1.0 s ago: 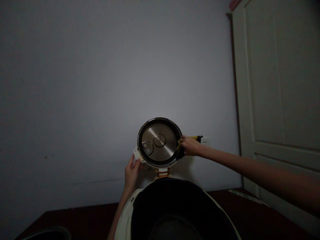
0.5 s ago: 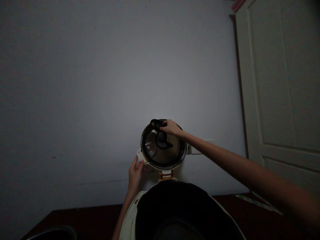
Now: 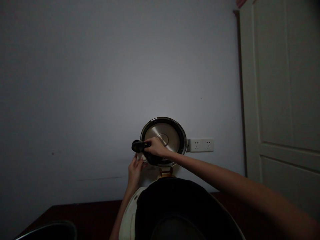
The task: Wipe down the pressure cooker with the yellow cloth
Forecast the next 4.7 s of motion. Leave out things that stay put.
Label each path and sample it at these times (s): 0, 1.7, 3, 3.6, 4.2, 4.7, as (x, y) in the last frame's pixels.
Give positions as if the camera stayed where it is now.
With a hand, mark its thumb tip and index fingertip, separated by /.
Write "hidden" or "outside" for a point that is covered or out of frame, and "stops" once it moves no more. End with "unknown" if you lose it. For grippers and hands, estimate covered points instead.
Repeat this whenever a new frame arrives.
yellow and dark grey cloth: (145, 150) (169, 164) (156, 177) (190, 170) (195, 161) (168, 170)
left hand: (144, 158)/(140, 152) (144, 157)/(139, 151) (144, 157)/(139, 151) (144, 158)/(141, 151) (133, 153)/(137, 154) (157, 176)/(159, 164)
right hand: (146, 150)/(142, 146) (173, 167)/(169, 166) (163, 178)/(155, 176) (188, 167)/(181, 167) (196, 161)/(189, 153) (171, 168)/(162, 154)

